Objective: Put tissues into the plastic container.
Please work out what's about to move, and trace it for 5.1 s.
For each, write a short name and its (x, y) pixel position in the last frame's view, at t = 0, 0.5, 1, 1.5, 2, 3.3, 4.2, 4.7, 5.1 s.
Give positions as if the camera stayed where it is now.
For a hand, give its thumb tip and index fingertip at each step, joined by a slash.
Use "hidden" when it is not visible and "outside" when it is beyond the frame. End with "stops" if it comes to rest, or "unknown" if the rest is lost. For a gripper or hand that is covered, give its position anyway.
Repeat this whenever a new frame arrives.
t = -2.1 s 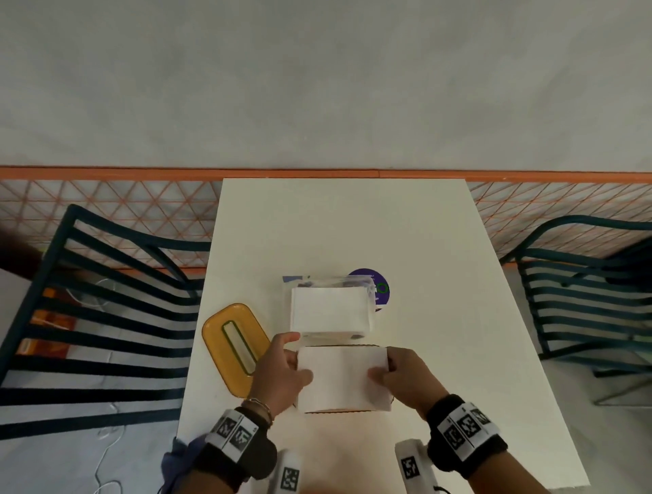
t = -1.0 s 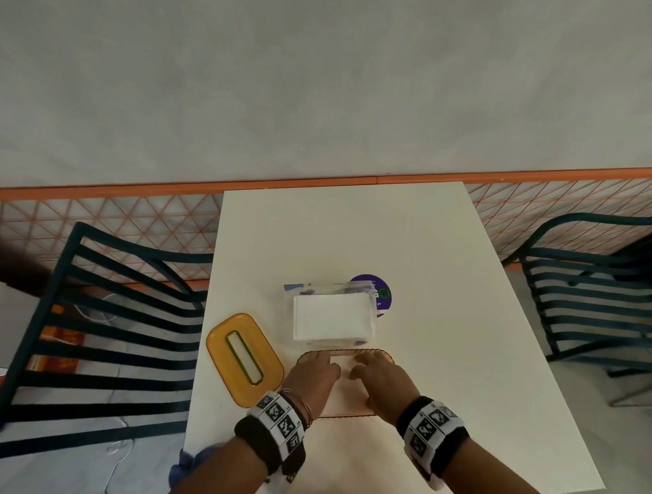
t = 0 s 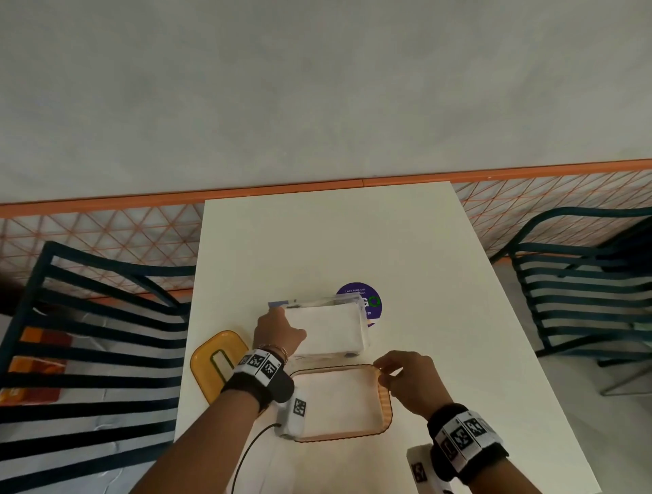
stack of white tissues: (325, 329) (326, 329) (328, 334) (321, 331) (326, 330) (319, 322) (324, 318) (314, 301) (321, 312)
left hand: (304, 333)/(287, 324) (312, 329)/(301, 325) (301, 341)/(315, 325) (296, 341)/(301, 315) (299, 318)/(293, 311) (295, 311)/(300, 307) (325, 337)/(315, 318) (311, 312)/(310, 302) (317, 334)/(315, 304)
right hand: (385, 380)/(374, 370) (384, 382)/(374, 371) (354, 351)/(362, 304) (344, 332)/(342, 314) (342, 320)/(346, 313) (353, 315)/(349, 298) (324, 315)/(334, 308) (319, 302)/(313, 291) (316, 328)/(315, 295)

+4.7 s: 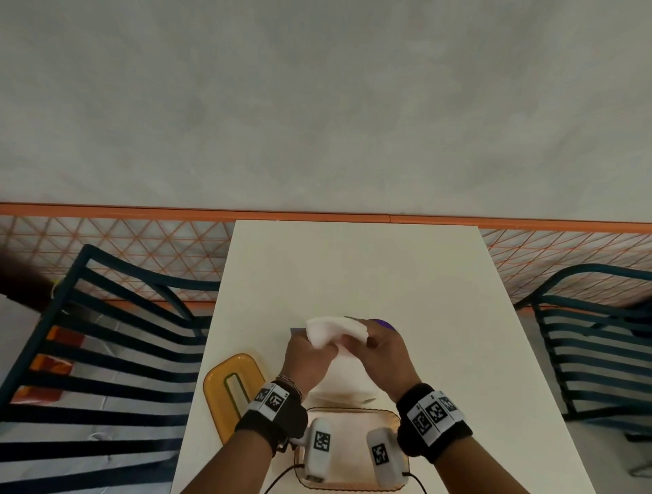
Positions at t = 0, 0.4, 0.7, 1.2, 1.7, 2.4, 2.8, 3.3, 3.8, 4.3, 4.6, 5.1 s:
stack of white tissues: (337, 336) (342, 347) (344, 338) (358, 338) (361, 379) (346, 368) (344, 365) (354, 426) (350, 449) stops
left hand: (334, 348)/(335, 337) (337, 371)/(337, 339) (337, 354)/(343, 338) (344, 353)/(339, 339) (340, 377)/(339, 364) (329, 375)/(332, 348) (324, 366)/(325, 347) (323, 412)/(320, 391) (318, 446)/(308, 410) (316, 439)/(320, 409) (314, 452)/(327, 428) (319, 363)/(307, 351)
right hand: (345, 339)/(340, 327) (338, 365)/(339, 330) (340, 346)/(336, 335) (359, 328)/(362, 323) (390, 364)/(384, 353) (366, 372)/(362, 351) (370, 363)/(367, 355) (389, 415)/(386, 403) (390, 442)/(380, 422) (402, 459)/(378, 429) (390, 454)/(371, 440) (409, 434)/(397, 430)

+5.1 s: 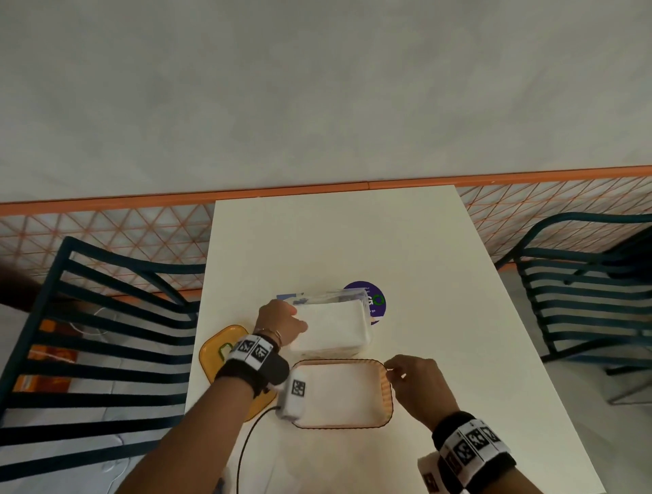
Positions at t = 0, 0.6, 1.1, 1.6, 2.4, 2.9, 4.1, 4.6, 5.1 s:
stack of white tissues: (330, 325) (333, 324) (333, 324) (331, 319) (330, 321) (329, 301) (341, 369) (340, 392) (340, 391)
left hand: (306, 322)/(294, 314) (314, 322)/(301, 318) (316, 331)/(314, 317) (316, 333)/(308, 304) (313, 332)/(313, 316) (329, 313)/(328, 298) (311, 356)/(310, 351) (312, 377)/(301, 367) (318, 382)/(301, 346)
right hand: (393, 376)/(382, 373) (391, 368)/(381, 367) (368, 344)/(377, 307) (352, 327)/(351, 308) (356, 325)/(351, 316) (329, 305)/(328, 287) (353, 359)/(360, 342) (365, 389)/(373, 377) (367, 386)/(377, 371)

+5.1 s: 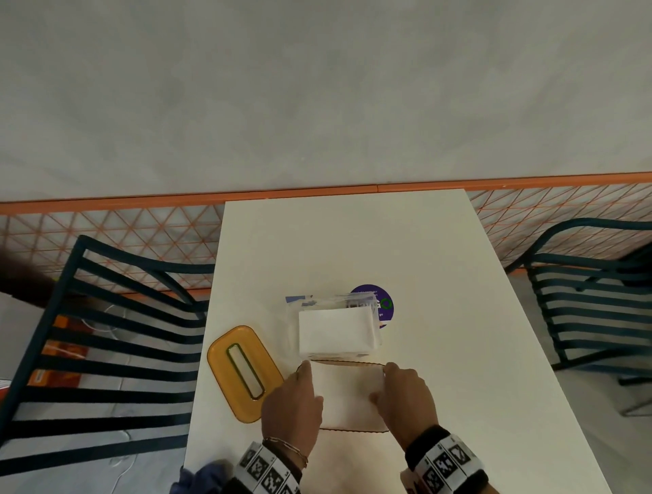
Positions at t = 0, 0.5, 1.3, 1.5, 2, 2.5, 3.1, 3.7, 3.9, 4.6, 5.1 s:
stack of white tissues: (335, 330) (335, 330) (335, 330) (345, 330) (337, 324) (338, 328) (345, 372) (345, 396) stops
left hand: (325, 385)/(309, 349) (318, 403)/(336, 377) (317, 346)/(321, 305) (318, 332)/(323, 309) (315, 321)/(314, 313) (325, 340)/(322, 316) (313, 355)/(301, 325) (316, 383)/(302, 345) (309, 382)/(297, 345) (321, 395)/(335, 370) (321, 341)/(326, 300)
right hand: (374, 390)/(385, 376) (383, 404)/(362, 388) (390, 378)/(386, 367) (390, 380)/(386, 367) (362, 345)/(374, 300) (369, 332)/(359, 318) (371, 351)/(388, 362) (373, 386)/(386, 387) (378, 397)/(394, 388) (381, 412)/(369, 383) (400, 386)/(391, 371)

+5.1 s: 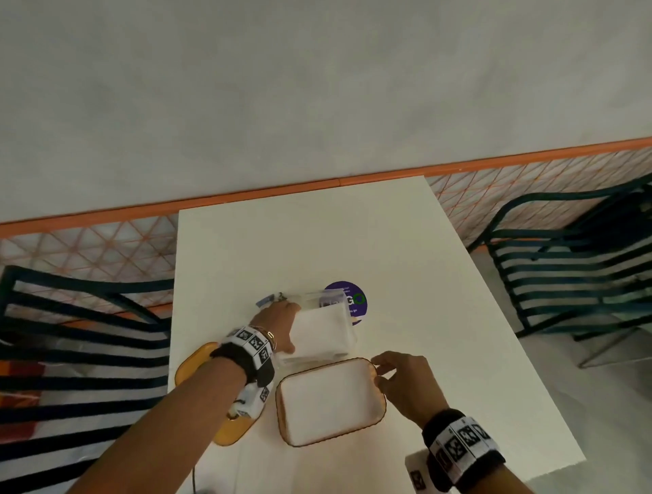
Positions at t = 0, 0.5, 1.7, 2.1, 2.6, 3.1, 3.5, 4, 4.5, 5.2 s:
stack of white tissues: (318, 331) (321, 331) (325, 405) (331, 406) (330, 404) stops
left hand: (296, 347)/(298, 304) (299, 335)/(299, 320) (299, 400)/(283, 370) (294, 392)/(277, 358) (293, 396)/(274, 360) (309, 436)/(305, 396) (301, 441)/(312, 402) (289, 431)/(298, 417) (315, 433)/(317, 391) (324, 428)/(324, 386)
right hand: (381, 383)/(370, 369) (377, 381)/(371, 365) (359, 386)/(364, 382) (363, 396)/(370, 392) (373, 387)/(372, 388) (368, 435)/(348, 391) (358, 447)/(339, 381) (355, 442)/(338, 375) (343, 431)/(333, 372) (346, 414)/(332, 389)

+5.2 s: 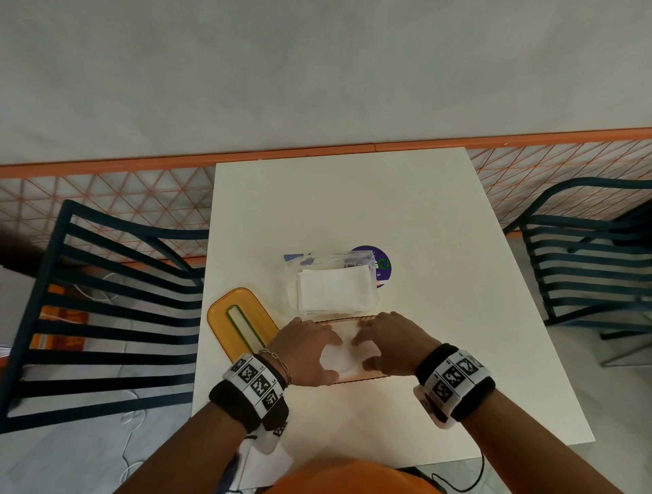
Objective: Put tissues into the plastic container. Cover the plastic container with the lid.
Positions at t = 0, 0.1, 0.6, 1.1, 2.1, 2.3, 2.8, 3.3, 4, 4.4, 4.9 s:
orange slotted lid: (243, 329) (243, 329) (243, 329) (243, 329) (243, 329) (247, 330) (235, 329) (274, 332) (350, 352) (353, 350) (357, 355)
left hand: (341, 371)/(343, 336) (341, 374)/(341, 339) (337, 346)/(332, 347) (330, 339)/(330, 338) (273, 357)/(271, 333) (290, 372)/(263, 334) (281, 337)/(210, 331) (294, 373)/(249, 304) (334, 401)/(350, 315) (336, 397)/(351, 319) (339, 399)/(356, 326)
right hand: (363, 362)/(351, 339) (365, 357)/(359, 350) (374, 346)/(367, 347) (371, 343)/(364, 341) (378, 359)/(353, 355) (376, 360)/(356, 357) (370, 370)/(360, 357) (365, 381)/(362, 361) (366, 391)/(373, 343) (381, 395)/(390, 352) (398, 383)/(407, 355)

